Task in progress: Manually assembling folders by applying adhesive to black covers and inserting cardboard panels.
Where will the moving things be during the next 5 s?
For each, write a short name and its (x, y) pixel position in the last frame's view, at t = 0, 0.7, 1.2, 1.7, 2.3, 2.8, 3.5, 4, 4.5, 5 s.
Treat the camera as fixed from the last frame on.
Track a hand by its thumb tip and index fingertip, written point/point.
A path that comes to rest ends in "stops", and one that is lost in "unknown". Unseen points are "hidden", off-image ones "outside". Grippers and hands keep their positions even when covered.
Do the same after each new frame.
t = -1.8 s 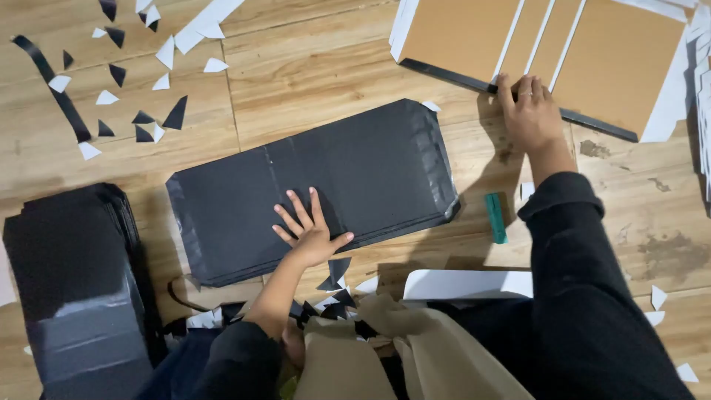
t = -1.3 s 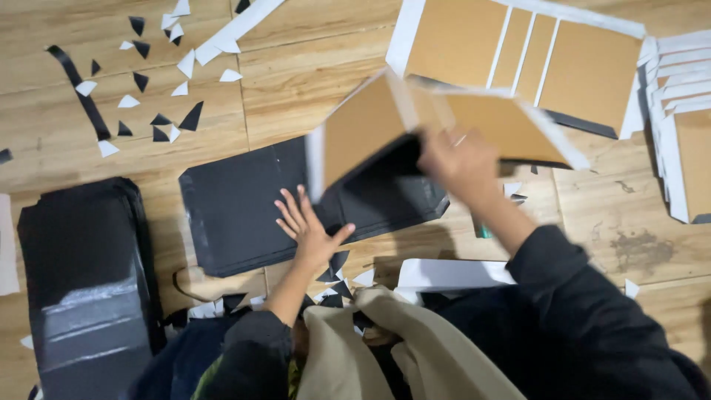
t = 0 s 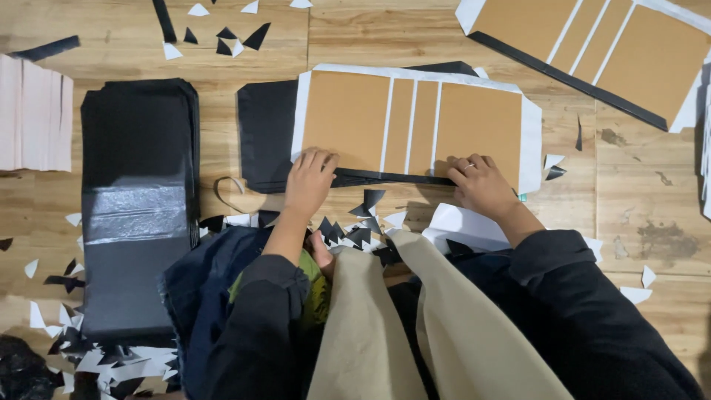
black folder cover with cardboard panels: (413, 127) (415, 114) (359, 71) (339, 160) (360, 88) (356, 104) (360, 125) stops
small green rectangular tool: (523, 198) (523, 198) (523, 198) (523, 198) (523, 198) hidden hidden (522, 171) (384, 165) (393, 158)
left hand: (335, 173)/(336, 158) (330, 144)/(329, 143) (242, 94)/(234, 102) (246, 199)/(266, 189) (264, 92)/(253, 43) (279, 95)/(271, 51) (371, 172)/(348, 124) stops
right hand: (459, 187)/(455, 175) (475, 163)/(473, 150) (477, 96)/(440, 84) (422, 173)/(414, 175) (438, 79)/(436, 29) (428, 86)/(424, 31) (415, 96)/(404, 63) (512, 184)/(534, 158) (385, 180)/(390, 162) (394, 170)/(398, 155)

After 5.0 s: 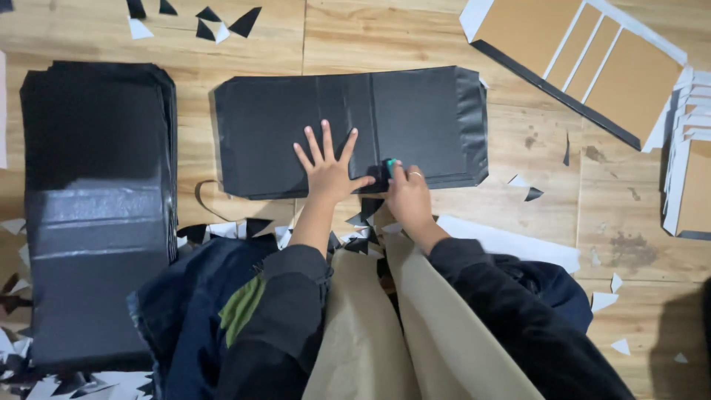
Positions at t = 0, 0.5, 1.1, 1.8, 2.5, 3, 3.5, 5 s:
black folder cover with cardboard panels: (580, 58) (580, 58) (580, 58) (580, 58) (580, 58) (576, 44) (523, 69) (356, 82)
small green rectangular tool: (392, 168) (389, 177) (432, 170) (476, 163) (515, 195) stops
left hand: (370, 181)/(355, 131) (311, 173)/(294, 127) (305, 169)/(293, 117) (301, 170)/(292, 122) (340, 181)/(342, 157) (336, 168)/(339, 142) (395, 184)/(443, 181) (277, 84)/(280, 9)
right hand: (392, 180)/(397, 164) (400, 184)/(396, 180) (274, 213)/(279, 211) (474, 173)/(483, 165) (529, 101)/(544, 86) (536, 82)/(540, 59) (524, 82)/(528, 85) (418, 81)/(415, 12)

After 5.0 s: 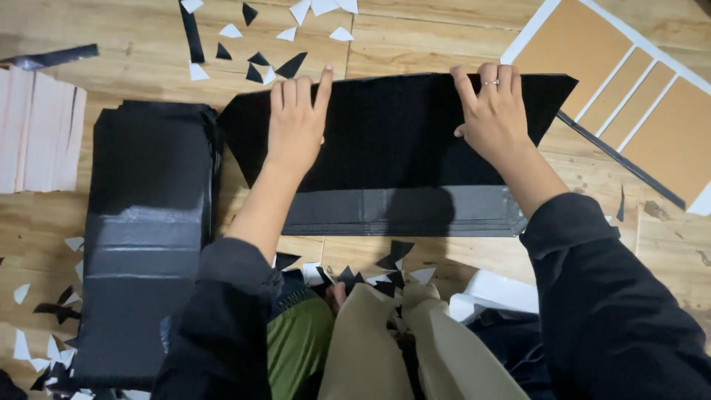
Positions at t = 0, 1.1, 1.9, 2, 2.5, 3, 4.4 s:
black folder cover with cardboard panels: (394, 131) (385, 150) (387, 157) stops
small green rectangular tool: (559, 247) (559, 247) (410, 209) (405, 209) (522, 207) (463, 204) (543, 251)
left hand: (318, 131)/(327, 68) (409, 197)/(378, 143) (395, 202)/(379, 156) (392, 201)/(378, 155) (393, 201)/(379, 155) (334, 196)/(334, 152) (341, 198)/(334, 156)
right hand: (458, 131)/(459, 69) (499, 196)/(532, 158) (408, 222)/(416, 209) (406, 224)/(413, 211) (520, 217)/(529, 216) (468, 214)/(468, 202) (541, 250)/(547, 241)

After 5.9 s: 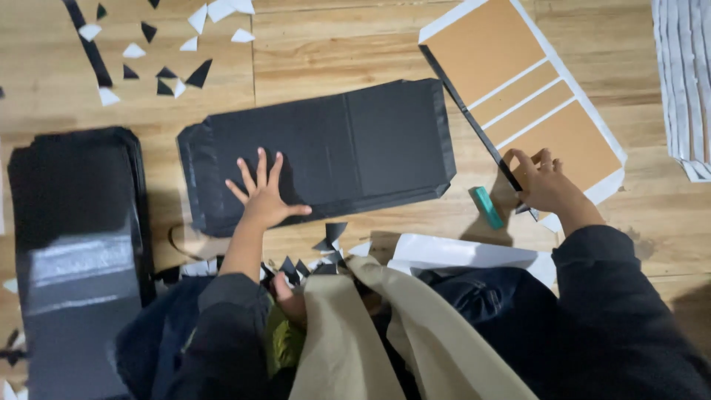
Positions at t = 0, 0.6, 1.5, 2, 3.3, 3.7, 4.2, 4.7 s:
black folder cover with cardboard panels: (522, 106) (529, 109) (537, 100) (564, 175) (408, 282) (322, 242) (310, 216) (303, 136)
left hand: (312, 210)/(279, 154) (252, 265)/(242, 242) (242, 246)/(236, 231) (361, 358)/(335, 326) (261, 317)/(297, 310) (228, 270)/(247, 238) (233, 267)/(254, 255) (212, 156)/(192, 104)
right hand: (523, 193)/(515, 154) (535, 181)/(548, 153) (592, 163)/(601, 158) (593, 286)/(652, 266) (534, 382)/outside (439, 211)/(426, 224) (392, 237)/(373, 235) (381, 126)/(372, 78)

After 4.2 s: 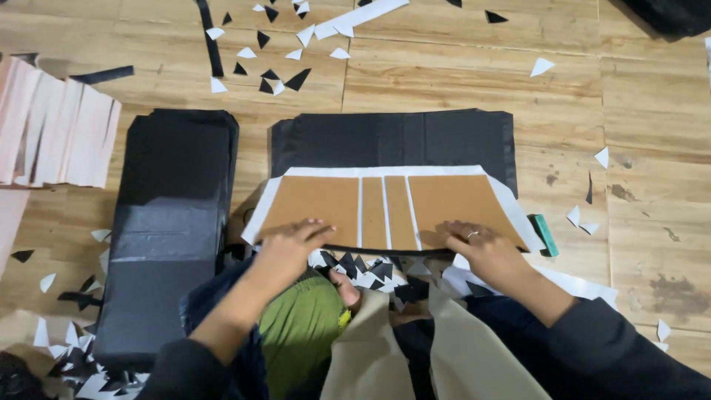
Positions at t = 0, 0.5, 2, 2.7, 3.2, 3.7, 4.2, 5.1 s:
black folder cover with cardboard panels: (387, 209) (391, 139) (384, 151) stops
small green rectangular tool: (544, 236) hidden (544, 224) (423, 186) (426, 185) (391, 190) (308, 201) (557, 215)
left hand: (311, 242)/(330, 235) (307, 145)/(308, 97) (408, 192)/(379, 146) (388, 196)/(378, 148) (391, 193)/(378, 149) (346, 184)/(346, 147) (308, 155)/(315, 144) (318, 176)/(265, 161)
right hand: (461, 238)/(440, 236) (457, 142)/(464, 97) (540, 231)/(546, 208) (430, 202)/(431, 199) (427, 203)/(425, 197) (398, 198)/(397, 197) (323, 207)/(314, 208) (558, 218)/(566, 209)

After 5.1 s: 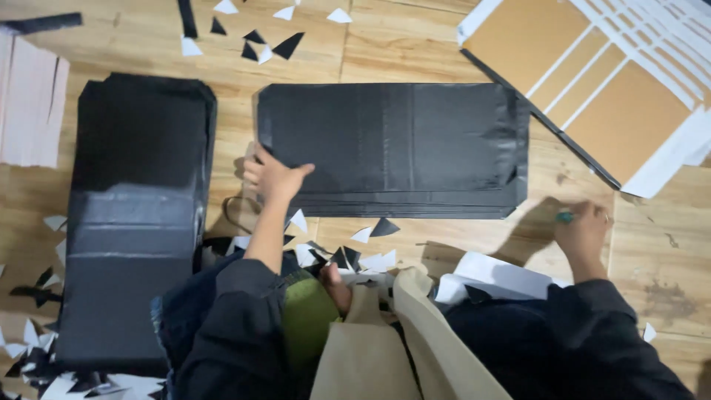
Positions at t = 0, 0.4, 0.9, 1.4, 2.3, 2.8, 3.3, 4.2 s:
black folder cover with cardboard panels: (391, 139) (399, 141) (404, 154) (405, 166) (93, 166) (113, 214) (125, 216) (127, 206)
stack of black folder covers: (391, 150) (397, 148) (403, 162) (405, 166) (94, 165) (113, 214) (125, 216) (127, 205)
small green rectangular tool: (565, 217) (579, 226) stops
left hand: (312, 165)/(251, 145) (287, 153)/(255, 148) (282, 188)/(263, 174) (268, 196)/(255, 180) (59, 335)/(8, 326) (131, 323)/(117, 318) (133, 323)/(127, 318) (108, 329)/(131, 316)
right hand: (566, 219)/(575, 210) (501, 166)/(515, 165) (497, 194)/(503, 178) (506, 208)/(512, 191) unknown

